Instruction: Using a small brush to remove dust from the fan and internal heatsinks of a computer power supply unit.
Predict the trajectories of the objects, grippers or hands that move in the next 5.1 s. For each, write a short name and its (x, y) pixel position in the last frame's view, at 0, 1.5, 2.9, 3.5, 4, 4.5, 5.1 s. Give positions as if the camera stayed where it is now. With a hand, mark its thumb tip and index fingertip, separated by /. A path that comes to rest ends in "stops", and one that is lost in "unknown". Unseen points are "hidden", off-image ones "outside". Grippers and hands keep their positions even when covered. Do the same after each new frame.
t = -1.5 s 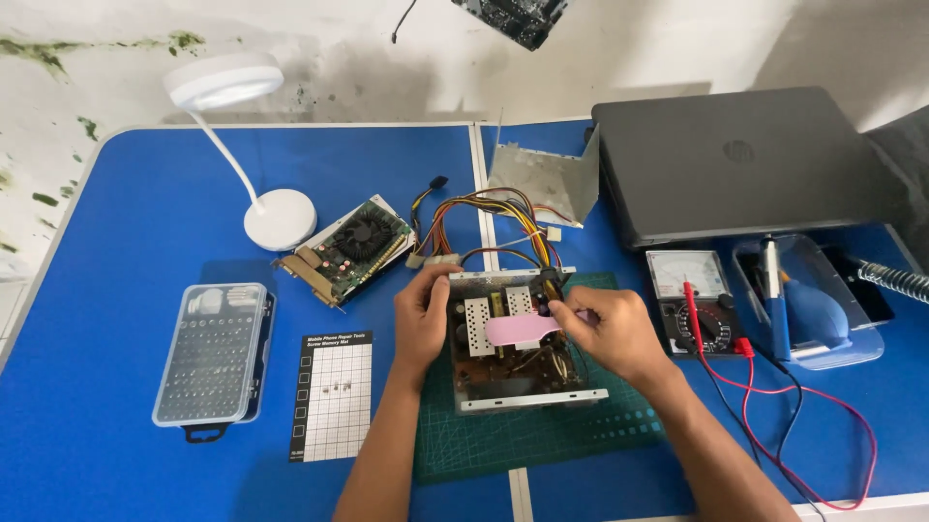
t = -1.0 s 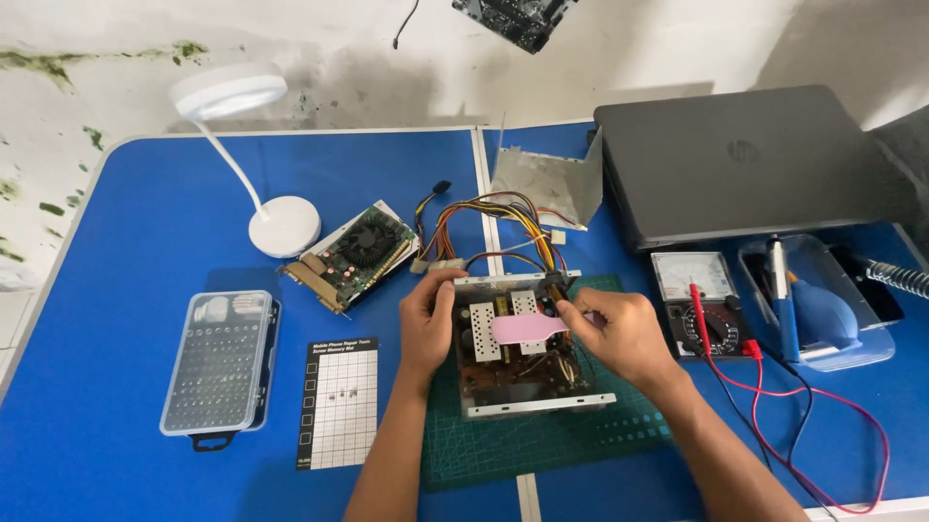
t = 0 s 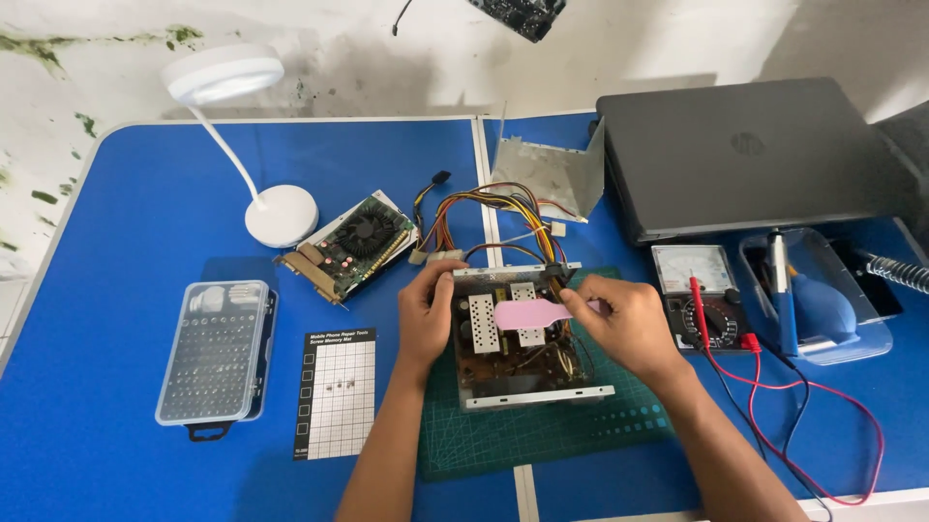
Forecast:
small pink brush: (549, 312) (556, 327) (560, 321) (536, 314) (530, 318) (529, 306) (529, 310)
right hand: (565, 288)/(585, 318) (563, 302)/(588, 319) (565, 296)/(587, 309) (550, 318)/(556, 310) (545, 327)/(543, 314) (553, 307)/(538, 294) (550, 311)/(535, 297)

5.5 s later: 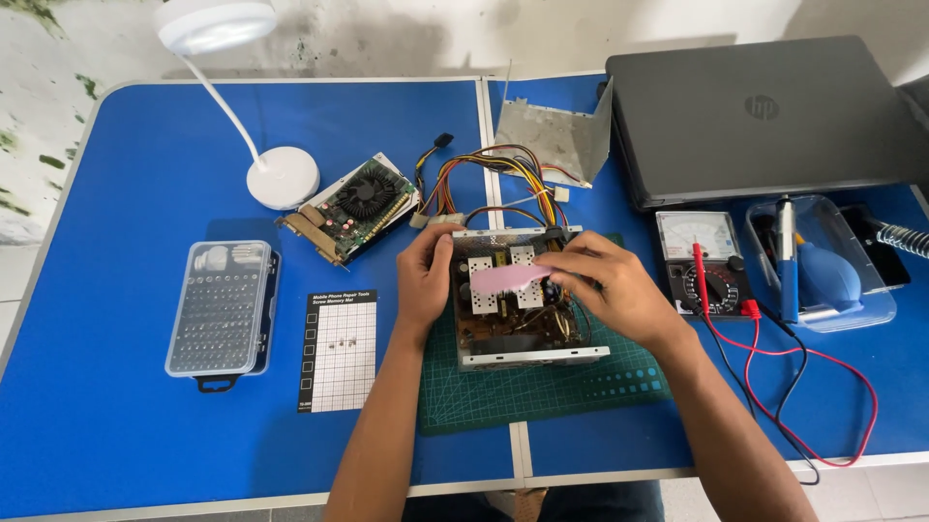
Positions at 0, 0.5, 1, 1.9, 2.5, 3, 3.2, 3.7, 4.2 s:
small pink brush: (528, 273) (531, 275) (531, 273) (512, 241) (523, 242) (523, 246) (557, 231) (573, 227) (567, 233)
right hand: (553, 273)/(534, 261) (558, 278)/(534, 265) (556, 278)/(532, 269) (541, 259)/(535, 251) (553, 259)/(545, 252) (556, 258)/(541, 246) (591, 243)/(569, 226) (607, 237)/(587, 222) (601, 242)/(575, 226)

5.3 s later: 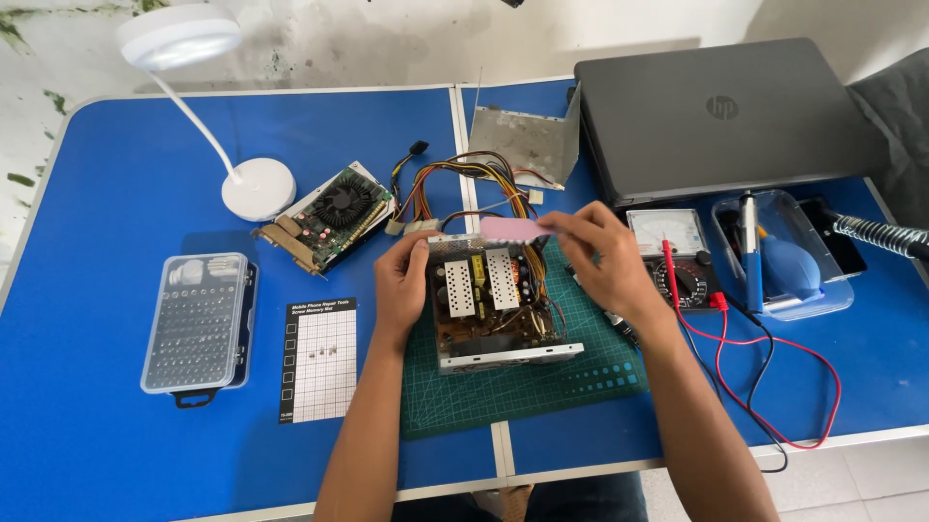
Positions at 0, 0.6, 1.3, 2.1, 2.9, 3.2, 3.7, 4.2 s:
small pink brush: (536, 229) (539, 235) (574, 220) (565, 220) (534, 232) (564, 224) (528, 243) (532, 238)
right hand: (566, 236)/(542, 224) (563, 235)/(553, 230) (598, 223)/(590, 224) (581, 226)/(585, 225) (550, 239)/(555, 238) (580, 231)/(585, 232) (543, 244)/(549, 248) (543, 243)/(551, 244)

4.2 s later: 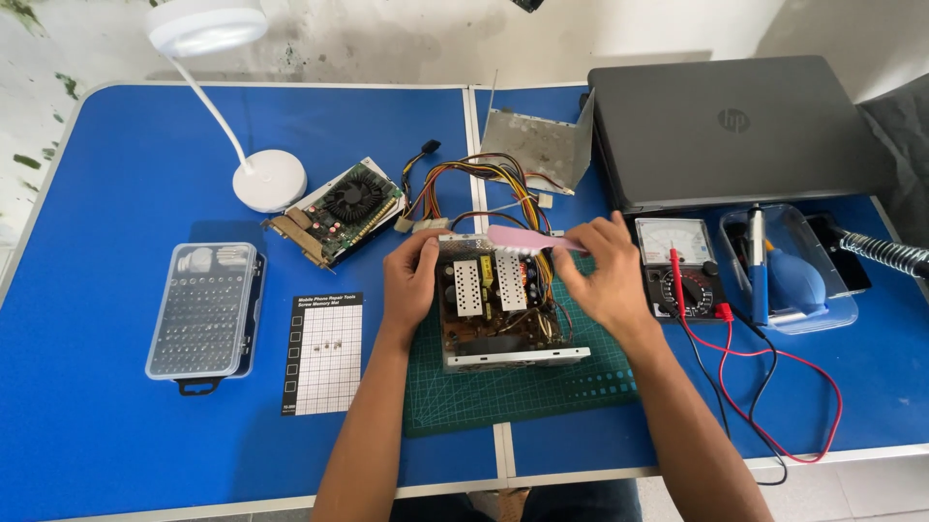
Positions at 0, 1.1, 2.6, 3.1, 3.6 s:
small pink brush: (543, 241) (546, 262) (579, 241) (543, 238) (540, 251)
right hand: (554, 246)/(561, 248) (566, 239)/(574, 263) (606, 217)/(606, 251) (550, 242)/(575, 263) (546, 254)/(570, 274)

